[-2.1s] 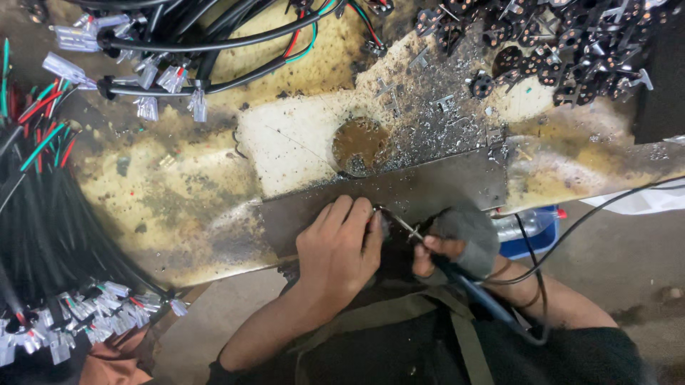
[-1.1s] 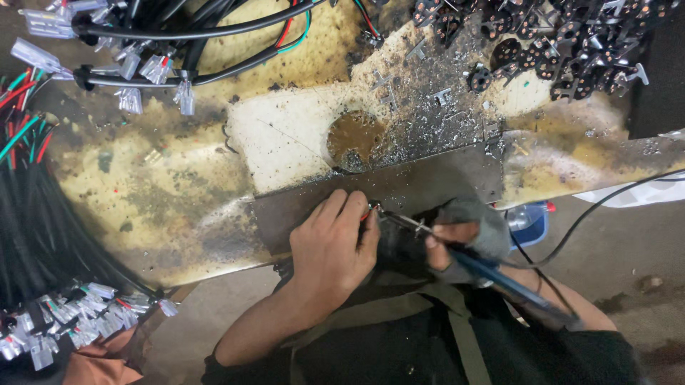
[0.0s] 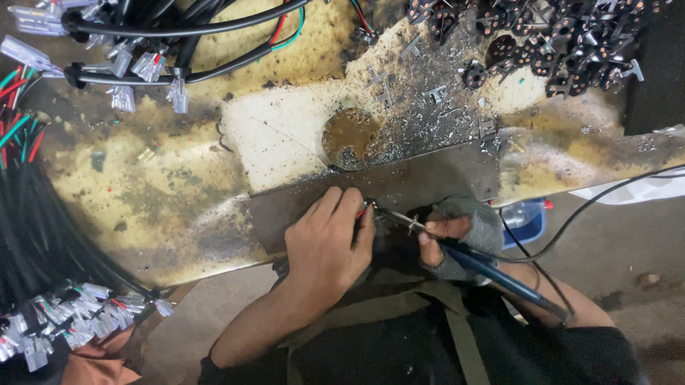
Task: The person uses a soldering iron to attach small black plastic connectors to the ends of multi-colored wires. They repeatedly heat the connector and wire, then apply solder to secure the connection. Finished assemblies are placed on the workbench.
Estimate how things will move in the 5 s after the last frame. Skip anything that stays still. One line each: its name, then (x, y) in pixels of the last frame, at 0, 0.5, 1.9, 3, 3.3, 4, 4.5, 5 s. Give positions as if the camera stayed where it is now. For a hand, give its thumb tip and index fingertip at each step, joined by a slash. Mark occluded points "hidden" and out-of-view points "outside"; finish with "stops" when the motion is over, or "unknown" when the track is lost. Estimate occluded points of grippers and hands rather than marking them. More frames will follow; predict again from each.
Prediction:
blue-handled soldering iron: (473, 263) (492, 224) (461, 191) (437, 217) (427, 220) (422, 220) (481, 210) (455, 219)
black cable with colored wires: (360, 214) (359, 216) (362, 212) (361, 214) (318, 232) (199, 70) stops
black cable with colored wires: hidden hidden hidden hidden hidden (21, 232) (354, 230) (345, 234)
small round black connector: (369, 204) (370, 205) (374, 194) (372, 195) (371, 201) outside stops
small round black connector: hidden hidden hidden (395, 198) (392, 197) (379, 188) (381, 194) (381, 194)
left hand: (371, 210)/(356, 211) (369, 209)/(356, 211) (374, 199)/(362, 202) (374, 205)/(359, 207) (344, 232)/(320, 208) (51, 254)/(24, 264) (330, 248)/(326, 236) (378, 232)/(367, 223)
right hand: (428, 226)/(440, 237) (435, 220)/(438, 197) (465, 154)/(448, 117) (386, 198)/(414, 173) (385, 199)/(402, 178) (376, 192)/(402, 184) (429, 187)/(458, 172) (390, 205)/(422, 182)

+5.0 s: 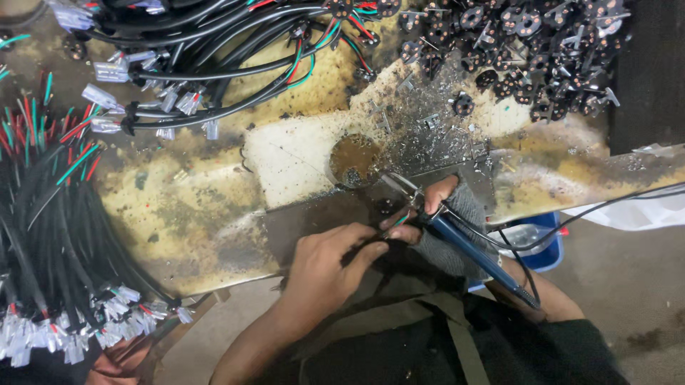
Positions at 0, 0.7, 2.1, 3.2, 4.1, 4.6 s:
blue-handled soldering iron: (458, 237) (460, 234) (444, 249) (472, 275) (473, 288) (489, 270)
black cable with colored wires: (353, 250) (364, 227) (337, 198) (361, 233) (366, 233) (368, 229)
left hand: (383, 247)/(372, 239) (369, 218)/(363, 218) (349, 181)/(341, 180) (382, 220)/(374, 217) stops
right hand: (396, 225)/(425, 203) (399, 220)/(431, 195) (406, 221)/(414, 215) (425, 244)/(430, 240) (440, 250)/(448, 253) (443, 231)/(449, 236)

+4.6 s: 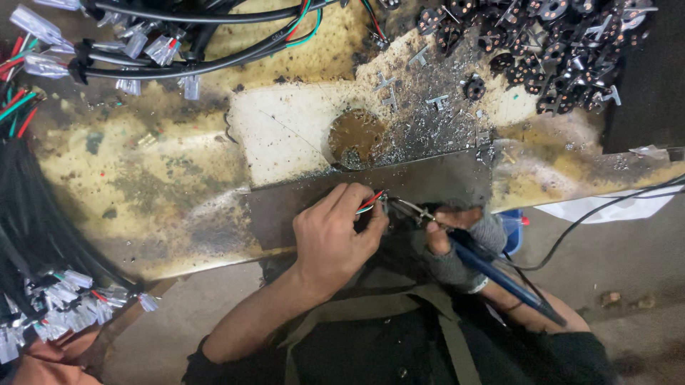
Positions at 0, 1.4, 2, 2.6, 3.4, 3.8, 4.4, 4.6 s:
blue-handled soldering iron: (475, 261) (446, 225) (451, 218) (439, 224) (418, 244) (419, 242) (422, 244) (436, 243)
black cable with colored wires: (360, 214) (355, 208) (346, 226) (329, 183) (357, 220) (335, 236) (345, 226) (350, 229)
small round black connector: (385, 199) (392, 197) (394, 212) (370, 193) (383, 212) (376, 215) (386, 213) (382, 206)
left hand: (380, 204)/(369, 200) (376, 205)/(367, 193) (375, 207)/(373, 204) (344, 167)/(329, 177) (366, 214)/(361, 209) (372, 230)/(372, 229) (358, 213)/(352, 211) (363, 211)/(354, 211)
right hand: (431, 220)/(438, 225) (391, 198)/(416, 184) (381, 198)/(412, 185) (382, 200)/(416, 182) (396, 221)/(396, 211) (411, 202)/(396, 207) (391, 212)/(386, 218) (397, 221)/(420, 198)

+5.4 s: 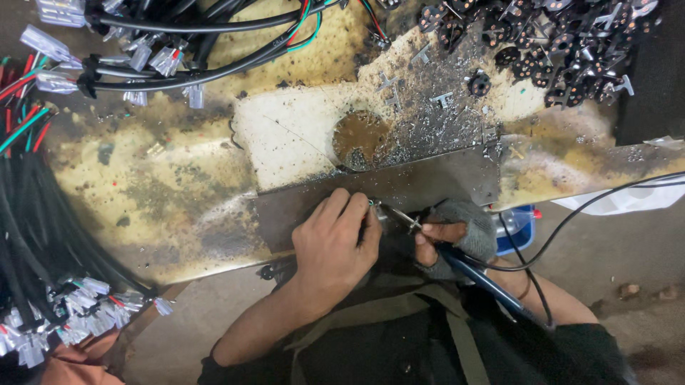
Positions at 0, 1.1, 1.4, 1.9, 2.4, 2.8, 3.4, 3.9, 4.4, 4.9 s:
blue-handled soldering iron: (464, 269) (467, 266) (473, 267) (506, 217) (512, 89) (536, 113) (499, 209) (494, 207) (498, 197) (476, 204)
black cable with colored wires: (362, 229) (362, 222) (360, 224) (359, 220) (367, 213) (344, 207) (352, 223) (351, 230) (352, 224) (349, 224)
small round black connector: hidden hidden hidden hidden hidden (535, 55) (468, 166) (461, 167) (465, 153) (452, 152)
right hand: (425, 227)/(427, 229) (422, 220)/(425, 225) (421, 240)/(434, 249) (429, 191)/(441, 188) (562, 11)/(537, 14) (533, 60)/(547, 52) (459, 174)/(485, 163) (452, 176)/(483, 156) (461, 153)/(490, 143) (477, 167)/(460, 143)

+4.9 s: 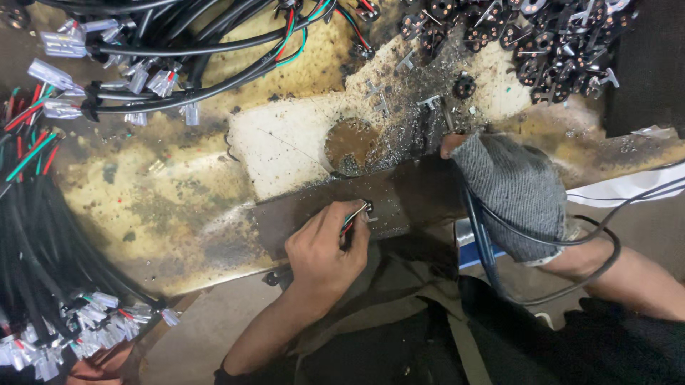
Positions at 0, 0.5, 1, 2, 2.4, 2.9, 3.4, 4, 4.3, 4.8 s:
blue-handled soldering iron: (471, 203) (430, 246) (430, 248) (468, 268) (476, 200) (422, 243) (435, 250) (427, 247) (429, 249) (464, 279)
black cable with colored wires: (347, 229) (346, 227) (351, 221) (355, 224) (354, 218) (357, 217) (362, 225) (340, 237) (341, 234) (351, 236)
small round black connector: (366, 206) (376, 211) (373, 204) (373, 206) (373, 203) (379, 202) (380, 218) (371, 216) (367, 222) (378, 216)
small round black connector: (445, 153) (433, 152) (433, 152) (433, 152) (437, 146) (429, 163) (431, 155) stops
left hand: (362, 213)/(358, 207) (364, 221)/(358, 200) (362, 216)/(356, 194) (369, 212)/(361, 196) (370, 210)/(364, 199) (370, 209)/(365, 196) (368, 231)/(373, 217) (365, 219)/(362, 212) (365, 222)/(363, 215) (373, 223)/(369, 216)
right hand: (469, 166)/(450, 144) (409, 236)/(411, 216) (405, 209)/(402, 224) (430, 235)/(427, 231) (446, 158)/(457, 149) (424, 212)/(405, 188) (406, 221)/(406, 226) (399, 220)/(406, 232) (395, 228)/(401, 230) (424, 250)/(435, 244)

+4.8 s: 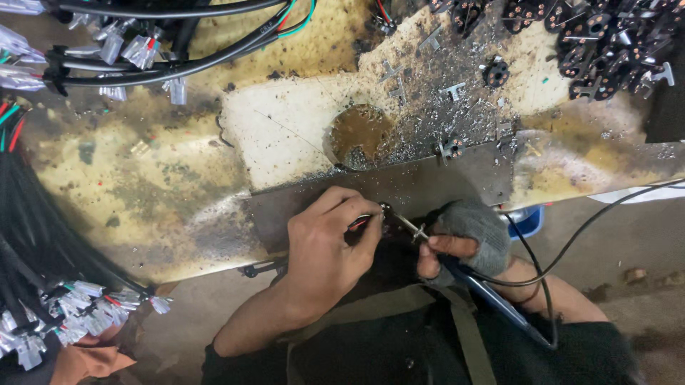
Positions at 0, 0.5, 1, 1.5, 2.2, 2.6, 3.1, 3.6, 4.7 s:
blue-handled soldering iron: (469, 278) (460, 260) (478, 218) (470, 189) (460, 242) (470, 222) (454, 223) (452, 230) (432, 244)
small round black connector: (449, 149) (449, 149) (445, 161) (440, 129) (422, 191) (422, 194) (405, 199) hidden hidden
right hand: (428, 244)/(441, 239) (426, 237)/(440, 222) (432, 178)/(465, 170) (434, 134)/(470, 119) (427, 205)/(448, 195) (414, 202)/(455, 183) (397, 209)/(424, 183) (396, 203)/(431, 181) (407, 228)/(412, 210)

